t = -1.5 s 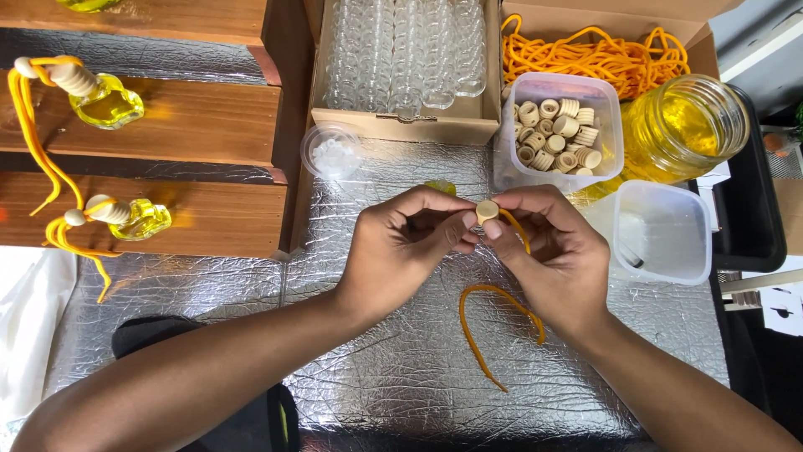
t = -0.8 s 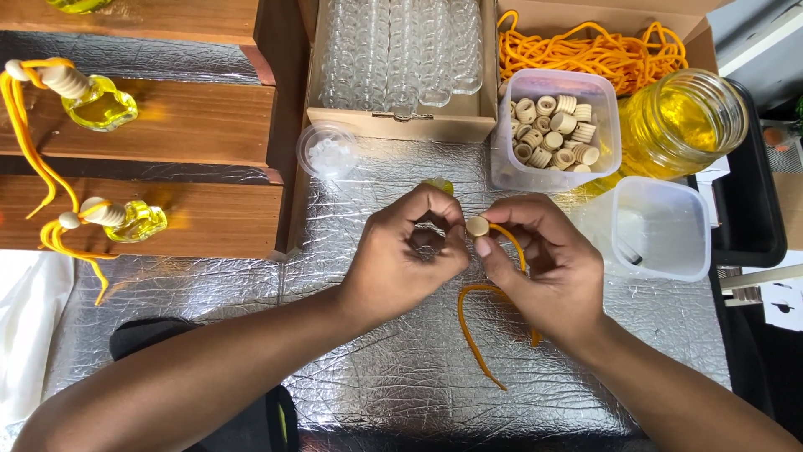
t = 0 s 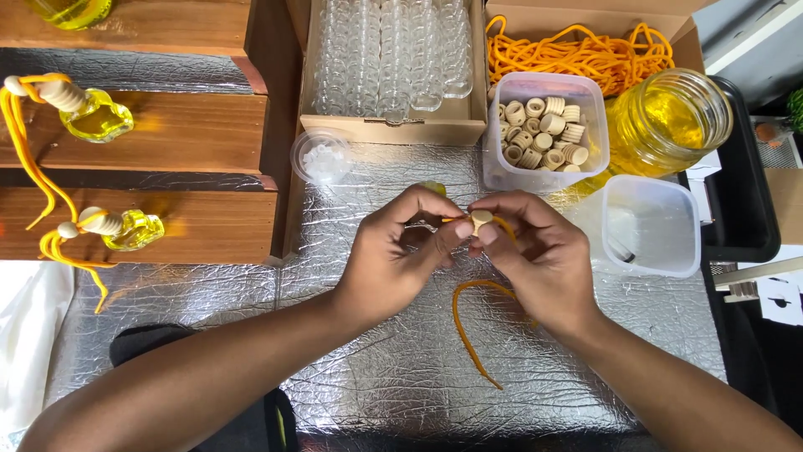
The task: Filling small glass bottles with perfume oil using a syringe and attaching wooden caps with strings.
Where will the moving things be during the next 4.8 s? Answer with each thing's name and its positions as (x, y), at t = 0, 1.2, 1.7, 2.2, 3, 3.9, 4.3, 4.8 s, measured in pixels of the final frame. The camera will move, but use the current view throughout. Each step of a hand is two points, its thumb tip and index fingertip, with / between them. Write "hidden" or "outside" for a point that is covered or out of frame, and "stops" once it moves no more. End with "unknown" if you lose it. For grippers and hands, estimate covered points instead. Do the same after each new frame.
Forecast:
ribbed wooden cap: (482, 220) (482, 225) (516, 201) (484, 226) (497, 220) (483, 217) (493, 207) (519, 197)
orange string: (477, 284) (455, 266) (482, 247) (467, 268) (492, 280) (482, 268) (490, 262) (503, 275)
left hand: (465, 229)/(464, 210) (436, 204)/(443, 217) (435, 214)/(451, 225) (460, 229)/(474, 246) (466, 260)/(474, 288) (468, 230)/(454, 243) (477, 231)/(461, 254) (496, 314)/(510, 332)
right hand: (484, 230)/(478, 208) (480, 233)/(474, 209) (523, 204)/(512, 183) (488, 232)/(483, 206) (509, 230)/(493, 201) (493, 211)/(493, 211) (509, 198)/(508, 205) (541, 194)/(537, 193)

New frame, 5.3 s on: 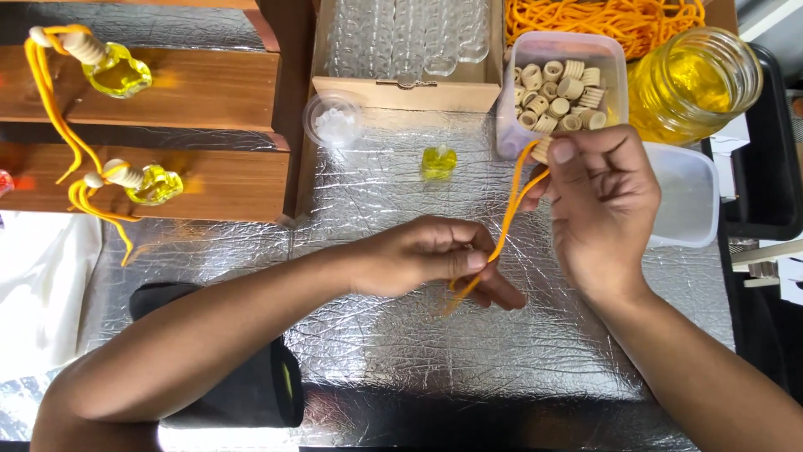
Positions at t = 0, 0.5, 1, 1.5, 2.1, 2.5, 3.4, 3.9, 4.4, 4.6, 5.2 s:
ribbed wooden cap: (543, 149) (546, 143) (572, 127) (547, 130) (481, 162) (482, 156) (490, 153) (481, 160) (483, 158) (481, 158) (449, 214)
orange string: (507, 222) (487, 210) (502, 209) (495, 225) (460, 248) (460, 251) (464, 248) (457, 258) (470, 246) (471, 243) (481, 278)
left hand: (483, 265)/(484, 278) (454, 266)/(462, 277) (451, 277)/(466, 261) (443, 318)/(469, 300) (433, 337)/(448, 331) (442, 330)/(454, 328) (446, 343)/(448, 348) (439, 364)/(431, 372) (447, 357)/(442, 366) (462, 353)/(437, 369) (424, 205)/(468, 206)
right hand: (560, 151)/(568, 156) (560, 146)/(569, 142) (595, 130)/(602, 125) (565, 133)/(567, 121) (494, 162)/(484, 144) (498, 153)/(490, 141) (503, 152)/(497, 135) (497, 164)/(480, 146) (497, 160)/(481, 145) (495, 160)/(481, 144) (466, 213)/(450, 182)

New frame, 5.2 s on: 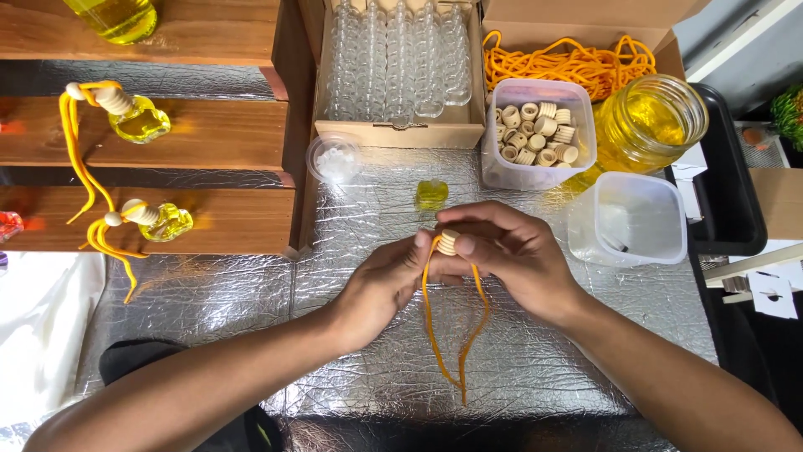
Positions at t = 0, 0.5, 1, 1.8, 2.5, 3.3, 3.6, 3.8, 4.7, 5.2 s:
ribbed wooden cap: (448, 242) (453, 225) (448, 241) (442, 266) (430, 291) (416, 319) stops
orange string: (479, 301) (468, 283) (468, 291) (483, 238) (460, 314) (445, 276) (450, 285) (456, 293) (432, 291) (427, 296)
left hand: (425, 235)/(464, 235) (408, 245)/(452, 240) (442, 255)/(416, 234) (451, 282)/(452, 252) (474, 294)/(475, 253) (448, 251)/(467, 258) (452, 257)/(466, 259) (455, 269)/(467, 261) (441, 241)/(450, 242) (437, 249)/(446, 247)
right hand: (462, 241)/(446, 214) (460, 235)/(459, 219) (455, 256)/(444, 221) (512, 216)/(516, 213) (475, 260)/(467, 263) (520, 197)/(500, 187) (474, 228)/(457, 227) (475, 230)/(460, 234) (493, 243)/(478, 253) (591, 153)/(556, 169)

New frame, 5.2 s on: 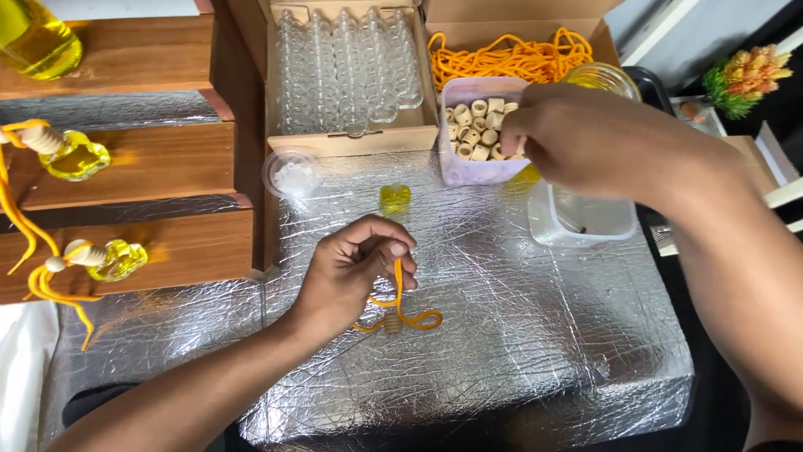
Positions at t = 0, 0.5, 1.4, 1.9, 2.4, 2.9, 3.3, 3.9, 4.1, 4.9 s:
left hand: (404, 251)/(412, 248) (406, 248)/(420, 247) (406, 250)/(421, 249) (409, 259)/(423, 251) (410, 256)/(405, 240) (405, 245)/(412, 235) (407, 240)/(415, 230) (404, 241)/(402, 217) (403, 243)/(396, 219) (405, 245)/(395, 226)
right hand: (538, 141)/(509, 160) (521, 142)/(513, 171) (507, 148)/(508, 177) (509, 164)/(513, 180) (507, 156)/(497, 161) (415, 236)/(408, 217) (423, 233)/(407, 215) (422, 229)/(403, 223) (427, 221)/(409, 210) (420, 235)/(412, 219)

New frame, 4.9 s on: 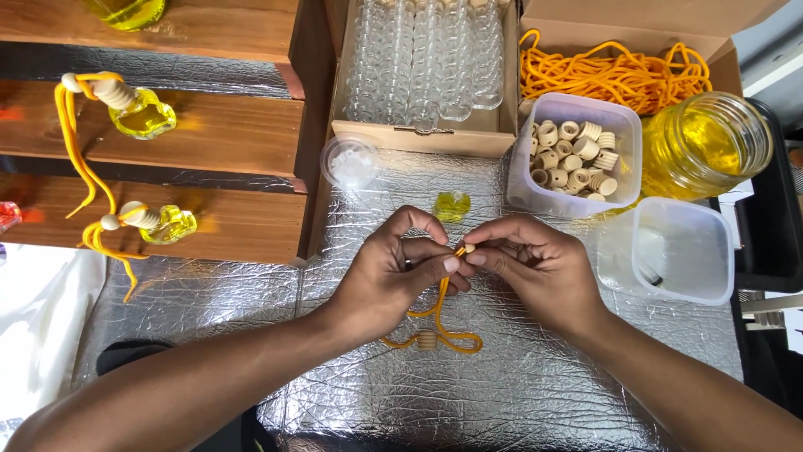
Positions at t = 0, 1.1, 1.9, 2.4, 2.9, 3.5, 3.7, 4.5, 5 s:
ribbed wooden cap: (427, 339) (427, 339) (427, 336) (427, 334) (439, 311) (449, 314) (456, 315) (470, 312) (478, 310)
orange string: (438, 309) (435, 314) (466, 296) (496, 262) (475, 268) (494, 268) (503, 256) (498, 268) (501, 264)
small round wooden bead: (469, 247) (463, 262) hidden hidden hidden hidden hidden hidden (482, 300)
left hand: (459, 265)/(450, 241) (460, 271)/(460, 241) (471, 284)/(484, 270) (470, 297)/(483, 271) (463, 284)/(437, 262) (475, 298)/(455, 275) (475, 300)/(454, 274) (475, 299)/(456, 281) (480, 332)/(487, 272)
right hand: (475, 255)/(470, 236) (471, 264)/(461, 254) (530, 239)/(514, 234) (577, 211)/(561, 206) (496, 265)/(480, 299) (520, 252)/(503, 248) (526, 237)/(506, 236) (512, 256)/(495, 250) (509, 257)/(490, 252)

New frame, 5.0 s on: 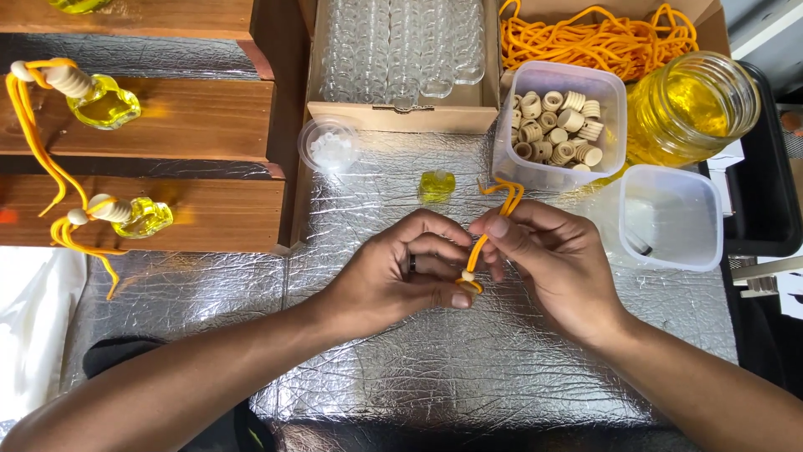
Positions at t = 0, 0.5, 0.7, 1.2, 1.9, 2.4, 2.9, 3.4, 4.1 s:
ribbed wooden cap: (465, 288) (470, 269) (472, 269) (466, 260) (464, 260) (461, 264) (459, 268) (457, 272) (456, 254)
orange string: (484, 239) (504, 231) (510, 233) (518, 223) (503, 231) (502, 239) (488, 224) (482, 229) (483, 194)
small round wooden bead: (467, 276) (477, 255) (481, 257) (479, 247) (478, 250) (473, 256) (468, 261) (463, 266) (471, 249)
left hand: (466, 308)/(470, 248) (464, 298)/(471, 232) (465, 298)/(477, 241) (460, 286)/(473, 241) (463, 283)/(478, 242) (473, 285)/(481, 270) (464, 287)/(477, 267) (465, 298)/(473, 257) (440, 257)/(435, 226)
right hand: (492, 231)/(473, 227) (518, 219)/(504, 218) (525, 217)/(511, 220) (538, 207)/(523, 205) (510, 215)/(498, 215) (516, 219)/(500, 226) (471, 249)/(456, 241) (494, 213)/(497, 247) (452, 275)/(447, 240)

